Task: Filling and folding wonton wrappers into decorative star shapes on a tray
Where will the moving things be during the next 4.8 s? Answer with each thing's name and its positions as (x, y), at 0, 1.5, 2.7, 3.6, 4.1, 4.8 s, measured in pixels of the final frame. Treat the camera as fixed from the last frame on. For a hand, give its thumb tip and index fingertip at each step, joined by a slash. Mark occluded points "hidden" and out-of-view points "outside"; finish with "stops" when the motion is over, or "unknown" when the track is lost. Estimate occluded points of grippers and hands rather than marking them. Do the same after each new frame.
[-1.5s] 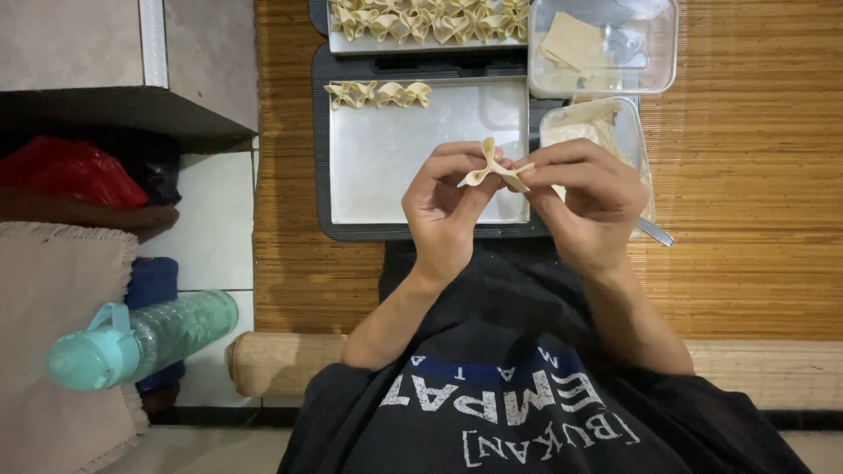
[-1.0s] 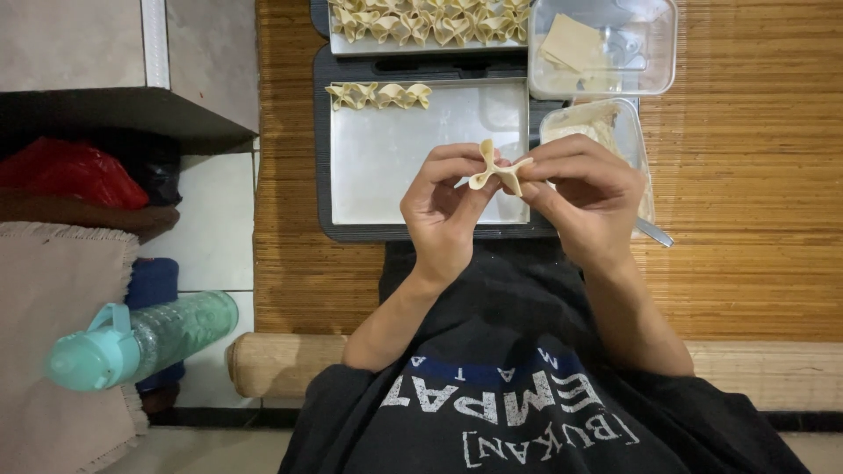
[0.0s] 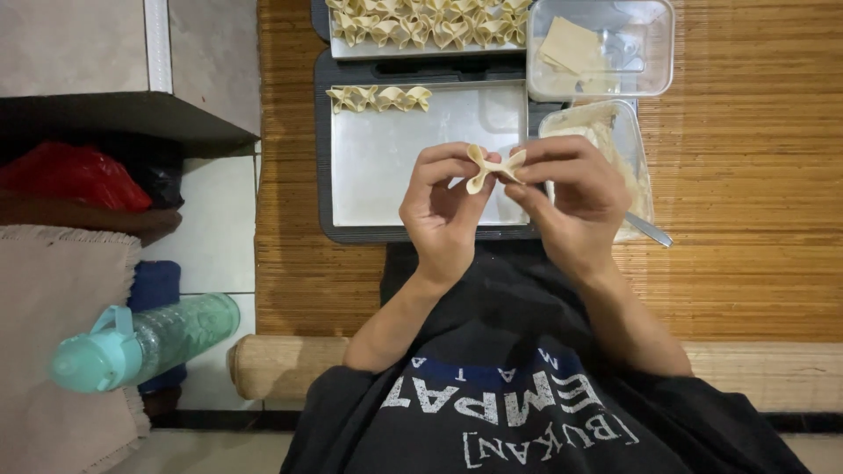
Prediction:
pale yellow folded wonton: (494, 167) (514, 196) (513, 194) (535, 213) (538, 221) (546, 217)
left hand: (490, 176)/(478, 168) (500, 179)/(501, 175) (504, 200)/(504, 195) (531, 218)/(527, 201) (535, 221)/(530, 203) (547, 218)/(534, 203)
right hand: (504, 187)/(516, 174) (535, 194)/(541, 188) (532, 194)/(565, 172) (529, 211)/(563, 203) (531, 226)/(580, 204) (546, 211)/(580, 188)

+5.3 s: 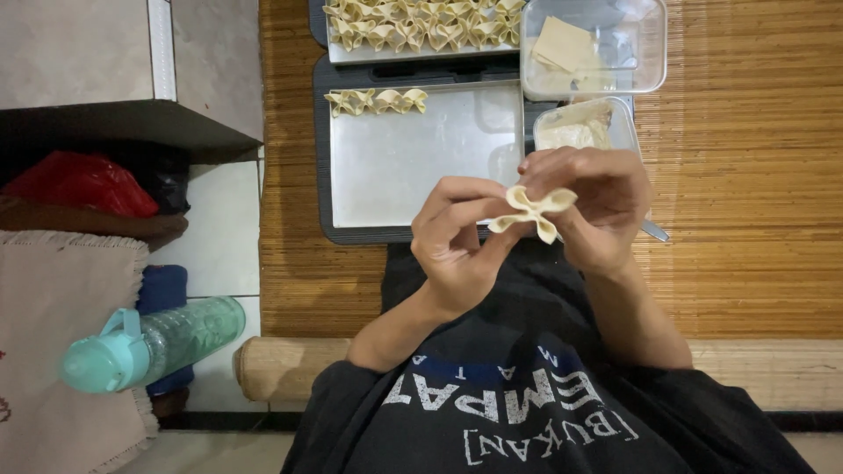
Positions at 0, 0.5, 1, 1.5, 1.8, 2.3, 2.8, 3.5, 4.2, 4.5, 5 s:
pale yellow folded wonton: (533, 213) (534, 188) (526, 199) (528, 203) (526, 200) (512, 187) (517, 193) (510, 178) (512, 191) (508, 193) (513, 173)
left hand: (532, 211)/(514, 201) (516, 206)/(505, 178) (514, 200)/(514, 187) (517, 211)/(518, 195) (506, 192)/(512, 157) (506, 192)/(501, 172) (513, 194)/(506, 183) (498, 192)/(499, 176) (507, 190)/(501, 179) (500, 192)/(497, 180) (490, 194)/(492, 173)
right hand: (537, 204)/(571, 170) (531, 193)/(540, 180) (524, 197)/(529, 188) (528, 200)/(532, 188) (529, 197)/(533, 184) (513, 194)/(518, 174) (514, 191)/(518, 182) (506, 191)/(520, 173) (516, 191)/(516, 181) (513, 192)/(512, 181) (508, 185)/(525, 173)

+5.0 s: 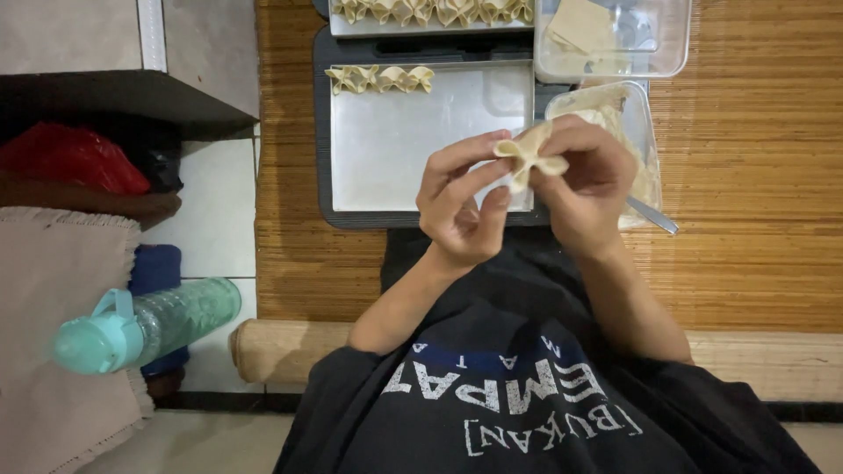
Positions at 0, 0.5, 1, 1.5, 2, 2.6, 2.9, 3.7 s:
pale yellow folded wonton: (529, 157) (522, 172) (489, 158) (484, 154) (476, 164) (473, 157) (470, 118) (475, 73)
left hand: (506, 177)/(510, 155) (517, 169)/(512, 159) (484, 159)/(479, 149) (468, 167)/(463, 143) (471, 164)/(468, 157) (465, 160)/(461, 150) (440, 164)/(420, 135) (430, 167)/(423, 146)
right hand: (522, 169)/(540, 157) (522, 169)/(523, 160) (496, 168)/(506, 140) (487, 160)/(492, 150) (481, 164)/(480, 156) (478, 165)/(475, 149) (481, 123)/(478, 111) (485, 67)/(482, 59)

